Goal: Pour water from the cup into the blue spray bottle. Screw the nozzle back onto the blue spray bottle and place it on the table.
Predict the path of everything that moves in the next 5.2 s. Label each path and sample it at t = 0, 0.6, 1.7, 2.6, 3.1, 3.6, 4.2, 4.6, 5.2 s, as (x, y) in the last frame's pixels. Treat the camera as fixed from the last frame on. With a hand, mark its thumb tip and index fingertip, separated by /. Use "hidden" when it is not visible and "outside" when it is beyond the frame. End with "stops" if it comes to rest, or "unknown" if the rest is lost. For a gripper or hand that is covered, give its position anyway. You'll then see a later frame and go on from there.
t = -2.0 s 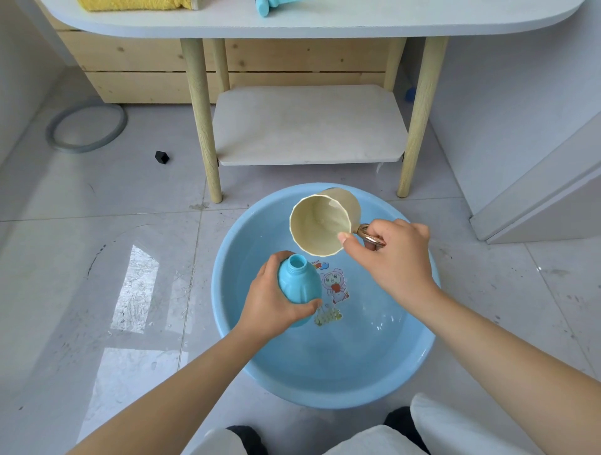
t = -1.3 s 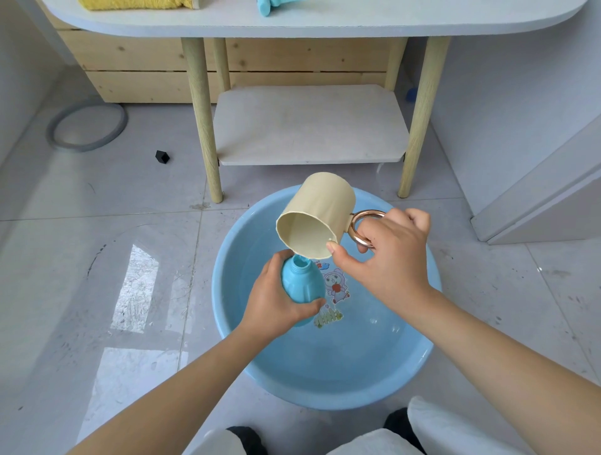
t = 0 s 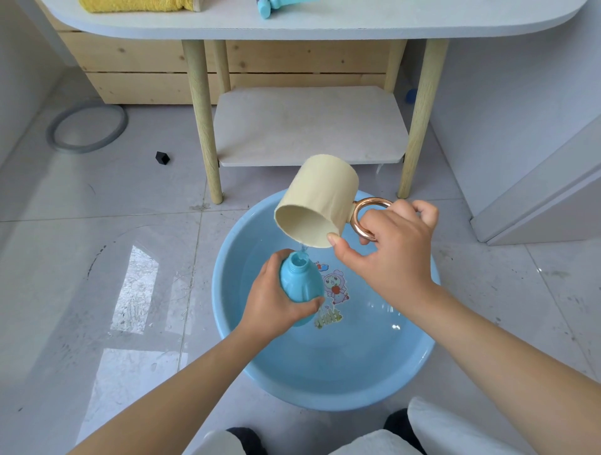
cream cup with ring handle: (317, 201) (344, 244) outside outside stops
blue spray bottle: (302, 281) (298, 271) (345, 128) outside outside (377, 18) (393, 87) (373, 199) (367, 233)
grey and blue spray nozzle: (274, 6) (274, 6) (274, 6) (274, 6) (274, 6) outside (247, 30) (213, 185) (231, 205)
left hand: (324, 301)/(297, 255) (319, 288)/(292, 244) (391, 139)/(341, 50) outside outside outside outside (229, 175)/(224, 156) (251, 202)/(252, 180)
right hand: (332, 227)/(370, 240) (362, 222)/(381, 258) outside outside (332, 80)/outside (339, 61)/outside (361, 134)/(408, 64) (347, 237)/(385, 178) (346, 269)/(375, 210)

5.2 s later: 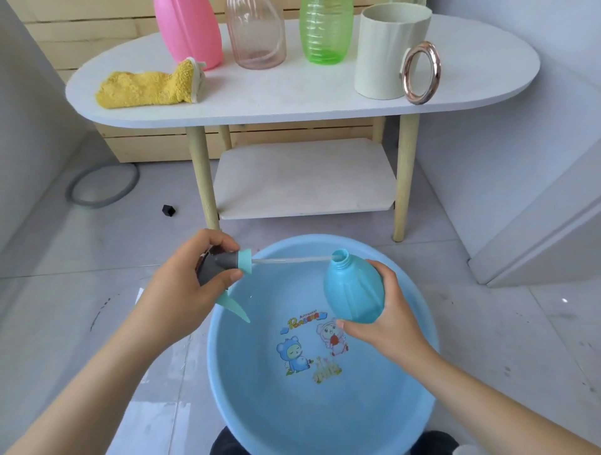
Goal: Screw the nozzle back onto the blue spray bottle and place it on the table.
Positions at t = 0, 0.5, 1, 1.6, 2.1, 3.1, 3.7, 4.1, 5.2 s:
blue spray bottle: (354, 289) (338, 306) (338, 308) (337, 297) (343, 294) (341, 307) (333, 298) (329, 302) (278, 102)
grey and blue spray nozzle: (222, 269) (310, 260) (327, 254) (341, 218) (338, 224) (320, 256) (324, 236) (312, 230) outside
left hand: (239, 269)/(238, 252) (322, 265)/(329, 251) (336, 275)/(340, 251) (330, 266)/(340, 238) (329, 228)/(328, 216) (313, 245)/(331, 228) (335, 233)/(312, 217) (328, 230)/(320, 212) (274, 50)/(271, 15)
right hand: (336, 326)/(360, 266) (323, 342)/(346, 276) (323, 346)/(344, 281) (325, 333)/(344, 269) (329, 329)/(350, 270) (329, 344)/(344, 278) (318, 334)/(338, 270) (322, 336)/(327, 269) (271, 91)/(290, 43)

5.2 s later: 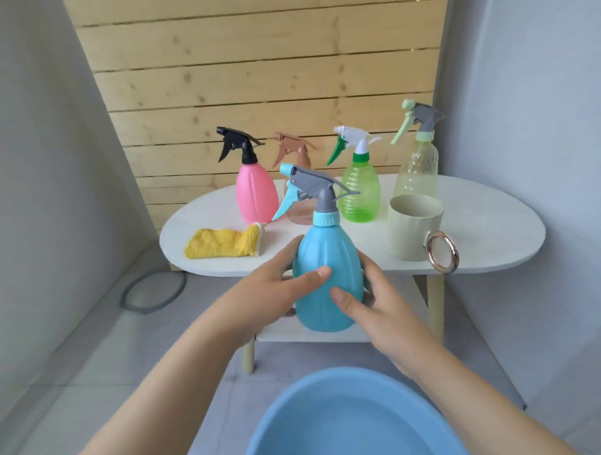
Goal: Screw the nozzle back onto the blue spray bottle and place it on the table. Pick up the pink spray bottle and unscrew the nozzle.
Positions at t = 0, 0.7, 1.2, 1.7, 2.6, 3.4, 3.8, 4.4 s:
blue spray bottle: (328, 277) (218, 201) (218, 199) (213, 196) stops
grey and blue spray nozzle: (314, 188) (194, 134) (193, 146) stops
pink spray bottle: (256, 193) (256, 193) (256, 193) (259, 193) (258, 188) (342, 329) (366, 428) outside
black spray nozzle: (239, 143) (239, 143) (239, 143) (239, 141) (239, 133) (307, 260) (330, 364) (332, 446)
left hand: (333, 264)/(330, 234) (219, 201)/(205, 178) (216, 200)/(195, 183) (227, 189)/(225, 176) (246, 191)/(234, 167) (324, 330)/(316, 302) (337, 421)/(336, 402) (329, 409)/(323, 432)
right hand: (329, 289)/(340, 242) (227, 201)/(229, 183) (229, 208)/(230, 193) (257, 200)/(263, 189) (264, 187)/(270, 182) (349, 339)/(357, 304) (358, 442)/(374, 387) outside/(373, 435)

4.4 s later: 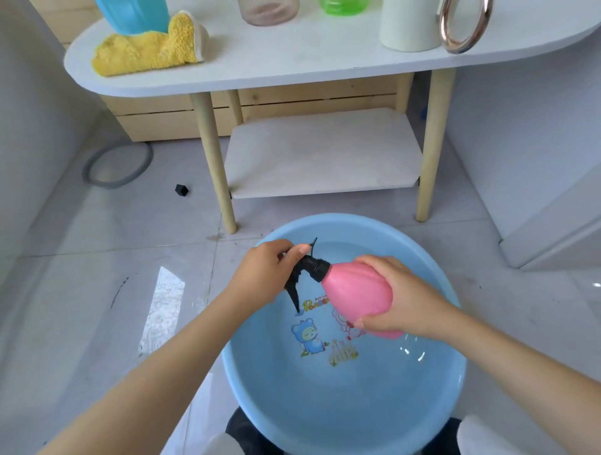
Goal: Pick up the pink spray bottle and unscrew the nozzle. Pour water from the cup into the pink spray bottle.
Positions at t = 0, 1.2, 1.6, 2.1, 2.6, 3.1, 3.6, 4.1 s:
cream cup with ring handle: (415, 17) (415, 17) (415, 17) (415, 17) (415, 17) (415, 17) (415, 17) outside
pink spray bottle: (362, 295) (376, 286) (375, 300) (369, 218) (350, 79) (364, 108) (368, 111) (333, 106)
black spray nozzle: (304, 268) (256, 266) (256, 275) (230, 211) (217, 47) (257, 35) (250, 47) (250, 47)
left hand: (304, 242)/(299, 263) (247, 243)/(249, 269) (253, 246)/(242, 266) (208, 174)/(213, 206) outside/(198, 40) (250, 24)/(249, 30) (377, 92)/(358, 60) (374, 108)/(315, 76)
right hand: (356, 327)/(350, 262) (371, 320)/(373, 254) (360, 315)/(374, 264) (366, 241)/(373, 171) (326, 81)/(359, 36) (347, 108)/(375, 66) (388, 76)/(379, 72) (455, 9)/outside

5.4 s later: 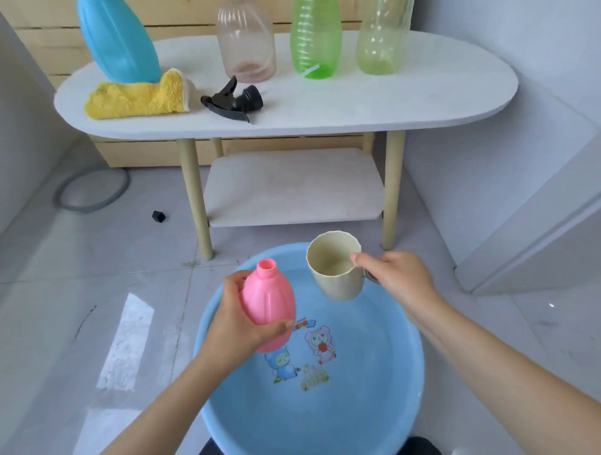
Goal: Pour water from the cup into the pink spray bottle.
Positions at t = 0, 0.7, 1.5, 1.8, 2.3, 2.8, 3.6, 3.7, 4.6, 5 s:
cream cup with ring handle: (336, 265) (340, 305) (325, 312) (327, 285) (319, 278) (317, 274) (317, 266) (316, 266) (312, 266) (310, 266)
pink spray bottle: (269, 304) (269, 344) (279, 344) (288, 339) (297, 337) stops
left hand: (290, 322)/(254, 276) (290, 344)/(260, 308) (300, 364)/(275, 313) (307, 360)/(285, 310) (316, 359)/(292, 307) stops
right hand: (351, 253)/(390, 270) (352, 336)/(369, 328) (339, 312)/(362, 325) (341, 291)/(374, 305) (332, 287)/(364, 306) (329, 287)/(359, 298) (329, 281)/(359, 292) (330, 282)/(359, 292) (326, 285)/(355, 292) (324, 286)/(353, 292)

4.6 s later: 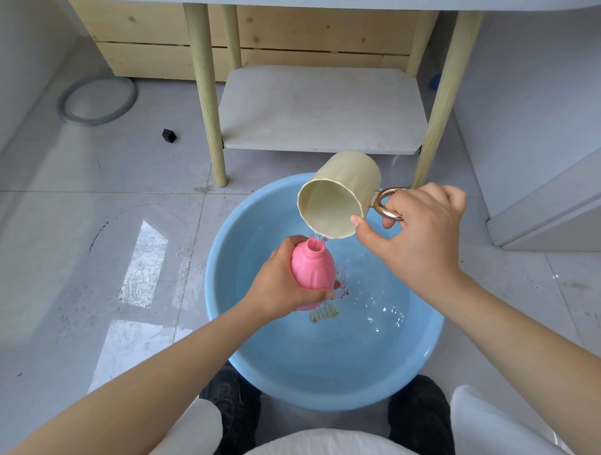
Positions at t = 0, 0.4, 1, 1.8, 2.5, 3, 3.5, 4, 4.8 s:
cream cup with ring handle: (339, 194) (336, 194) (331, 193) (333, 195) (353, 225) (359, 248) (350, 251) (350, 207) (341, 193)
pink spray bottle: (313, 269) (313, 269) (312, 270) (311, 271) (297, 263) (297, 263) (291, 263) (305, 262) (308, 263)
left hand: (332, 292)/(309, 240) (332, 293)/(309, 241) (331, 292)/(310, 240) (328, 292)/(302, 237) (316, 278)/(288, 237) (318, 279)/(289, 241) (314, 281)/(284, 238) (327, 283)/(299, 239) (329, 281)/(303, 236)
right hand: (357, 211)/(391, 221) (355, 213)/(387, 223) (350, 212)/(387, 222) (348, 216)/(384, 228) (368, 227)/(398, 248) (367, 275)/(388, 273) (362, 249)/(392, 265) (368, 216)/(401, 240) (357, 210)/(393, 223)

